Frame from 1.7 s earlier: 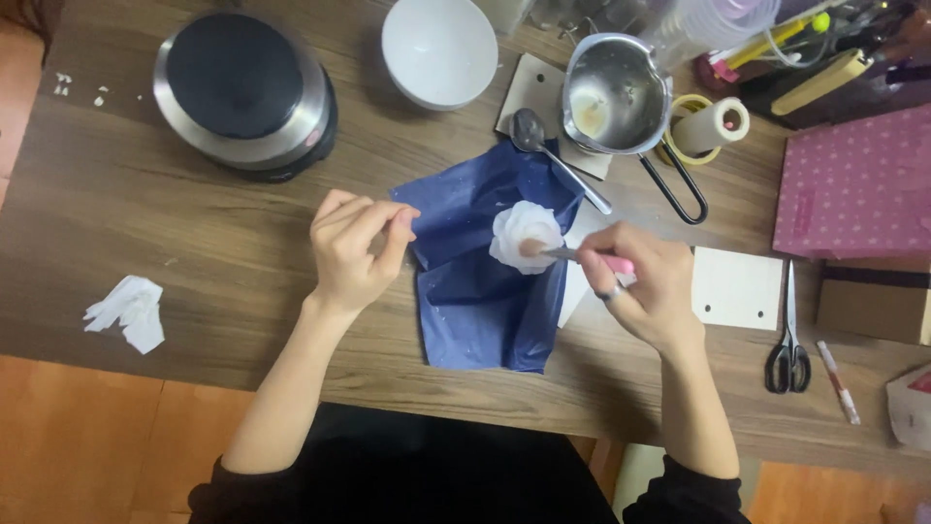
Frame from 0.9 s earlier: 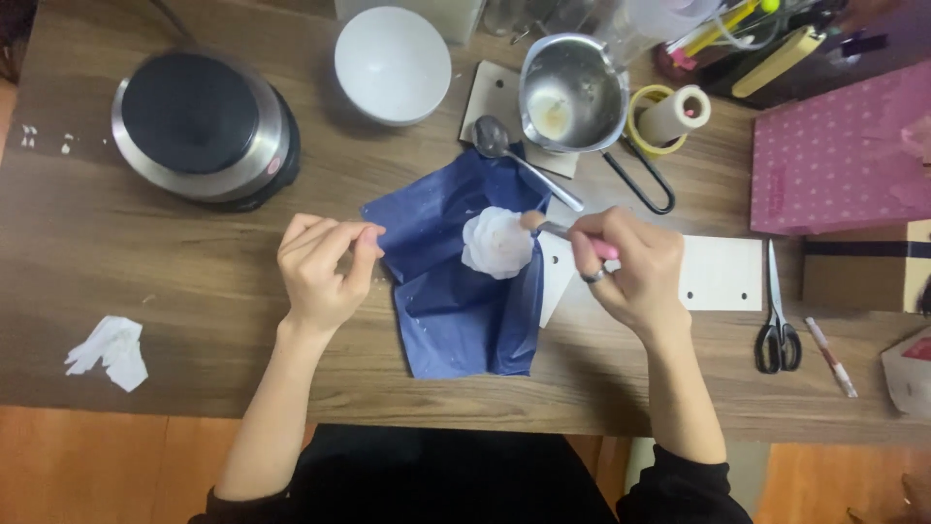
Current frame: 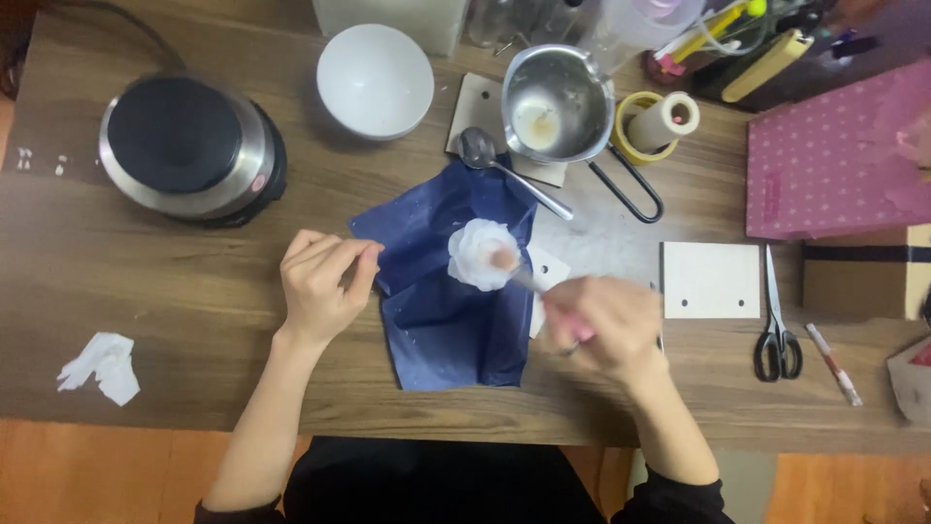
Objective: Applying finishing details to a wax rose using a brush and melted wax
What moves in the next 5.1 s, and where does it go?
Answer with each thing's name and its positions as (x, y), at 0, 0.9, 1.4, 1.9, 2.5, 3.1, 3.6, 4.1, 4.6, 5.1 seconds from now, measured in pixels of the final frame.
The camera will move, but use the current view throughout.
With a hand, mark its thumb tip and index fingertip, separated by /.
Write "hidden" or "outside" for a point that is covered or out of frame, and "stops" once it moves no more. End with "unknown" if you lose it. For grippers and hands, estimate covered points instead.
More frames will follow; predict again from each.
pink-handled makeup brush: (540, 293) (463, 326) (446, 301) (554, 326) (544, 362) (449, 354) (421, 334) (408, 345) (414, 340) (415, 372)
right hand: (548, 312)/(562, 320) (459, 349)/(468, 350) (432, 326)/(446, 316) (568, 333)/(553, 335) (553, 374)/(551, 378) (458, 383)/(458, 372) (422, 364)/(437, 362) (404, 356)/(407, 357) (398, 334)/(407, 340) (391, 372)/(407, 378)

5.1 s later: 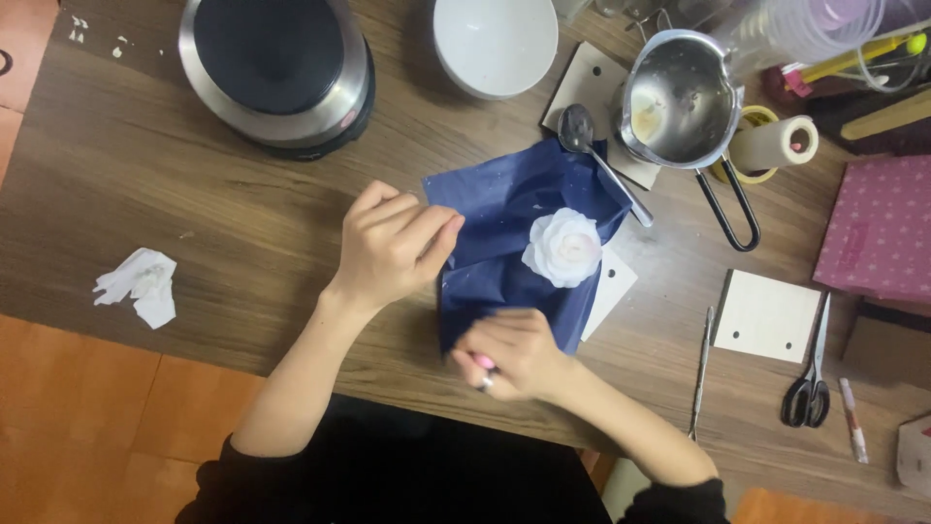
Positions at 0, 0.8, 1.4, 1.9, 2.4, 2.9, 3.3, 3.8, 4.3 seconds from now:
pink-handled makeup brush: (477, 360) (456, 304) (468, 288) (450, 286) (443, 293) (470, 191) (515, 160) (526, 153) (509, 169)
left hand: (457, 219)/(452, 226) (404, 178)/(423, 186) (393, 177)/(417, 154) (393, 181)/(420, 159) (391, 178)/(416, 158) (394, 184)/(418, 161) (398, 184)/(422, 164) (396, 184)/(423, 169) (391, 180)/(419, 165)
right hand: (454, 356)/(465, 363) (433, 307)/(437, 297) (442, 290)/(448, 286) (426, 286)/(437, 282) (419, 289)/(429, 285) (460, 195)/(479, 199) (510, 162)/(519, 167) (508, 156)/(520, 159) (486, 161)/(499, 174)

